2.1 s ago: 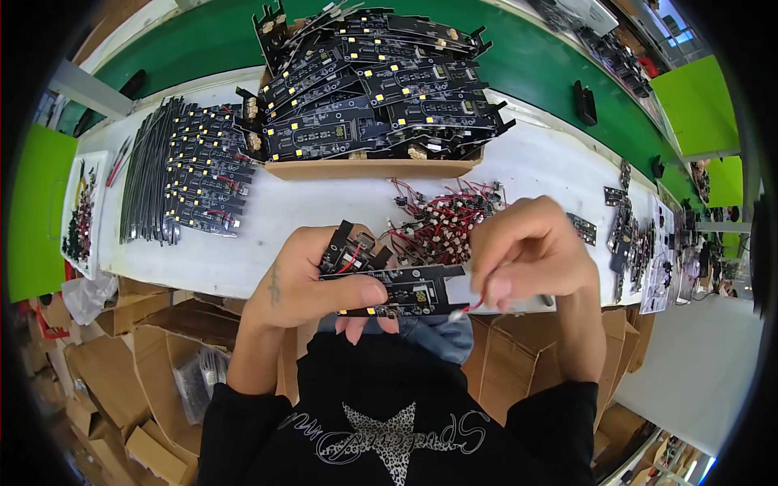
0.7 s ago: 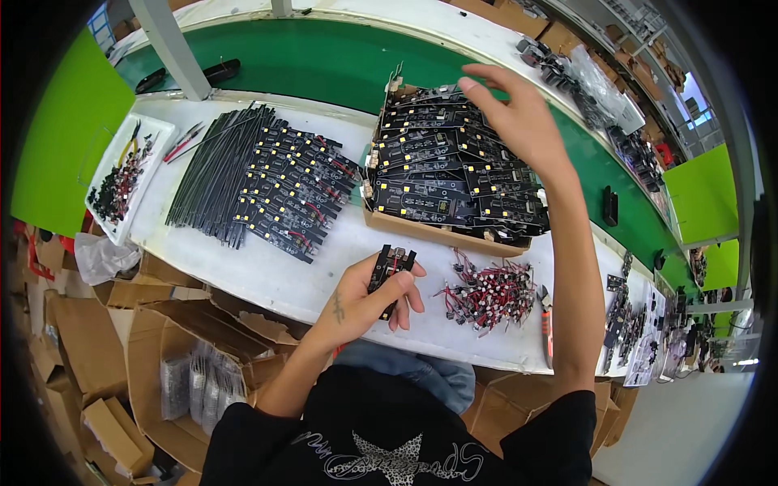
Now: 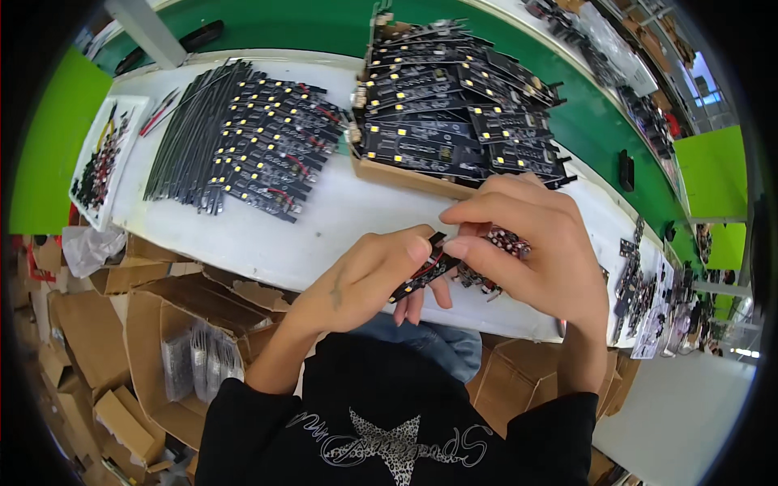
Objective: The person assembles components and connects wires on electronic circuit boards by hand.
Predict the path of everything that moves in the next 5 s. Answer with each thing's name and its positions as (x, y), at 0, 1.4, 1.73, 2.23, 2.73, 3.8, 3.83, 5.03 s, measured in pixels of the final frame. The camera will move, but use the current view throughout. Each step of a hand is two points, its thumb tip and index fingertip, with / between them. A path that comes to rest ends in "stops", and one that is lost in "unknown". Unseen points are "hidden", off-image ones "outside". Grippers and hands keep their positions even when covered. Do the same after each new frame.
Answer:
black circuit board: (424, 270) (465, 307) (517, 218) hidden hidden hidden hidden hidden
black circuit board: (599, 275) (599, 275) (599, 275) (599, 275) (599, 275) (496, 326) (494, 328) (482, 279)
black circuit board: (628, 248) (628, 248) (628, 248) (628, 248) (628, 248) (640, 233) (638, 229) (553, 295)
left hand: (416, 221)/(446, 258) (488, 277)/(459, 326) (425, 219)/(450, 272) (408, 242)/(432, 264) (387, 284)/(396, 272) (515, 300)/(534, 311) (513, 303)/(532, 313) (535, 316)/(542, 284)
right hand: (462, 247)/(463, 219) (524, 300)/(525, 257) (562, 214)/(557, 181) (551, 46)/(547, 44) (636, 249)/(639, 245) (632, 230)/(641, 233) (629, 226)/(640, 232) (550, 320)/(557, 313)

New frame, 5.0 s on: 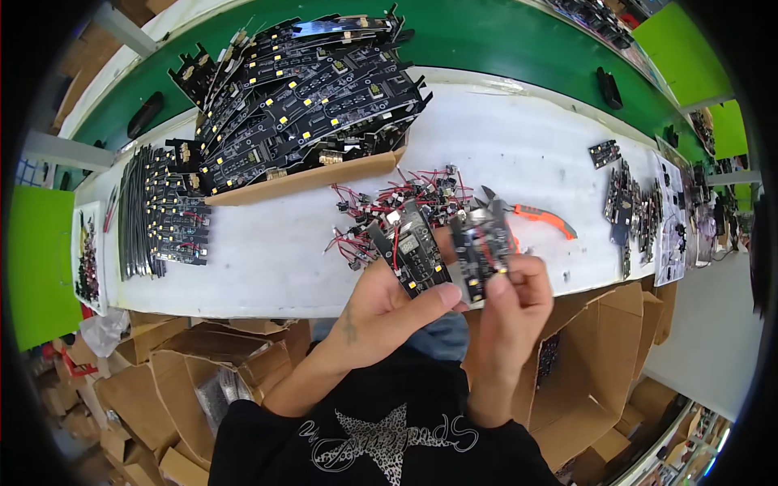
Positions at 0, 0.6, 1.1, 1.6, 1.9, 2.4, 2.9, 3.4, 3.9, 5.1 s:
black circuit board: (411, 252) (394, 274) (397, 308) (389, 308) (381, 302) (398, 322) (399, 341) (370, 273) (383, 268) (317, 72)
black circuit board: (481, 249) (426, 300) (407, 330) (393, 343) (376, 342) (378, 360) (377, 374) (368, 307) (350, 283) hidden
small component with red wire: (486, 249) (443, 288) (424, 337) (433, 366) (439, 217) hidden hidden hidden hidden hidden
small component with red wire: (395, 239) (382, 271) (389, 310) (377, 303) (369, 296) (385, 320) (391, 346) hidden hidden hidden
left hand: (451, 285)/(464, 239) (419, 299)/(430, 297) (398, 336)/(407, 328) (386, 345)/(394, 339) (376, 342)/(385, 341) (384, 355)/(374, 366) (380, 372)/(369, 373) (366, 306)/(377, 315) (365, 303)/(386, 300) (288, 261)/(325, 234)
right hand: (490, 280)/(502, 268) (485, 282)/(478, 266) (452, 342)/(461, 327) (452, 348)/(449, 339) (456, 232)/(444, 214) (418, 327)/(421, 311) (418, 342)/(416, 333) (433, 244)/(421, 192) (388, 285)/(355, 222) (240, 83)/(271, 60)

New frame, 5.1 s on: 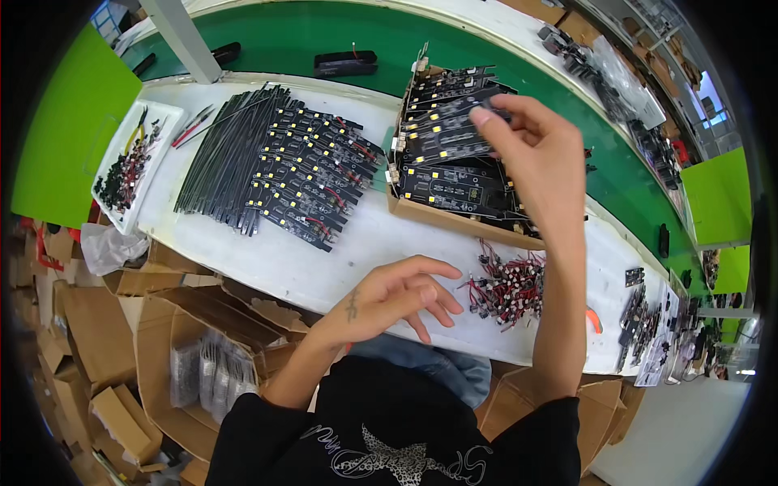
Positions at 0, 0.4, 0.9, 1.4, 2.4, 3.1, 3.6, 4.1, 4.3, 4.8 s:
black circuit board: (450, 118) (441, 169) hidden hidden hidden hidden hidden hidden hidden hidden
bunch of black circuit boards: hidden hidden hidden (627, 315) (634, 318) (637, 316) (567, 307) (526, 316) (514, 310) (490, 311)
small component with red wire: hidden hidden hidden hidden hidden hidden hidden (516, 302) (497, 296) (475, 282)
left hand: (432, 287)/(454, 274) (427, 291)/(448, 276) (425, 309)/(441, 296) (437, 298)/(428, 298) (437, 302)/(431, 300) (447, 311)/(440, 304) (574, 344)/(570, 289) (527, 338)/(537, 315) (517, 343)/(524, 309) (496, 349)/(500, 313)
right hand: (471, 119)/(484, 111) (493, 143)/(509, 124) (581, 289)/(584, 280) (632, 303)/(638, 309) (629, 312)/(636, 316) (634, 322)/(649, 312) (561, 326)/(601, 306) (552, 336)/(578, 302) (553, 336)/(574, 313) (554, 368)/(557, 353)

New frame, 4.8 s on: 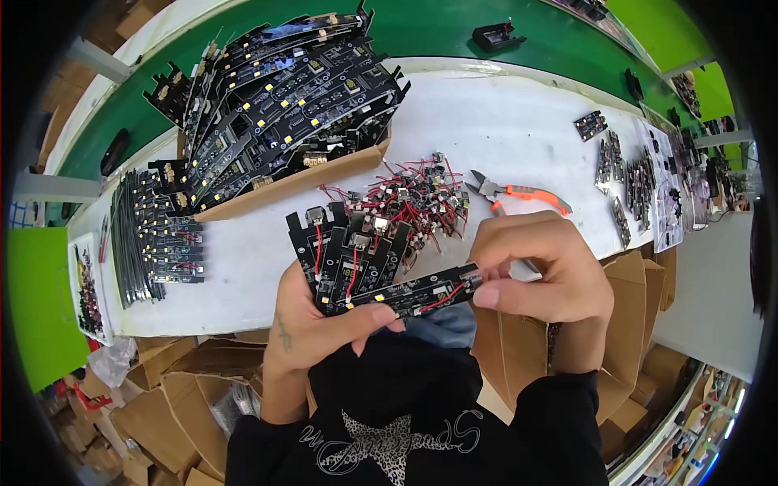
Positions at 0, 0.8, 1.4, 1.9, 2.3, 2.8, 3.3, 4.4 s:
bunch of black circuit boards: (362, 265) (341, 271) (356, 289) (365, 300) (372, 303) (373, 301) (378, 298) (383, 311)
small component with red wire: (447, 295) (478, 275) hidden hidden hidden hidden hidden hidden
small component with red wire: hidden hidden (391, 278) (399, 310) (407, 313) (446, 234) hidden hidden
small component with red wire: (355, 267) (324, 265) (356, 298) (365, 310) (370, 311) (365, 304) (384, 302) (412, 324)
small component with red wire: (319, 243) (299, 239) (330, 273) (343, 283) (353, 283) (348, 274) (365, 282) (372, 291)
left hand: (385, 308)/(379, 260) (350, 312)/(354, 256) (365, 339)/(371, 280) (361, 346)/(371, 299) (368, 345)/(379, 304) (368, 342)/(379, 304) (384, 335)/(388, 297) (381, 344)/(394, 312)
right hand: (482, 306)/(480, 284) (474, 252)/(465, 250) (408, 276)/(406, 265) (431, 301)/(442, 289) (429, 302)/(440, 295) (455, 231)/(445, 222) (410, 297)/(402, 280) (428, 308)/(433, 296)

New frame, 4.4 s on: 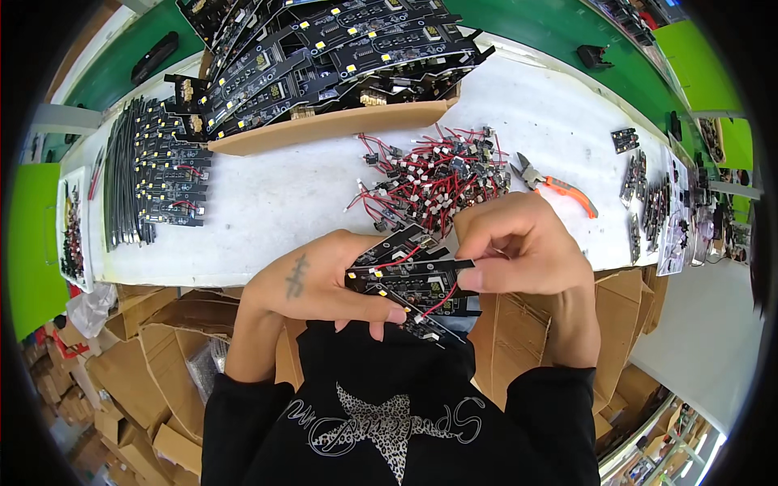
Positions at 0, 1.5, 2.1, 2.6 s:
bunch of black circuit boards: (407, 282) (413, 306) (416, 328) (423, 318)
small component with red wire: (399, 259) (416, 284) (424, 320) (459, 246)
left hand: (402, 317)/(418, 284) (399, 335)/(402, 320) (389, 349)/(396, 333) (398, 350)/(403, 334)
right hand: (462, 285)/(469, 274) (456, 280)/(466, 269) (452, 299)/(453, 288) (480, 242)/(469, 234)

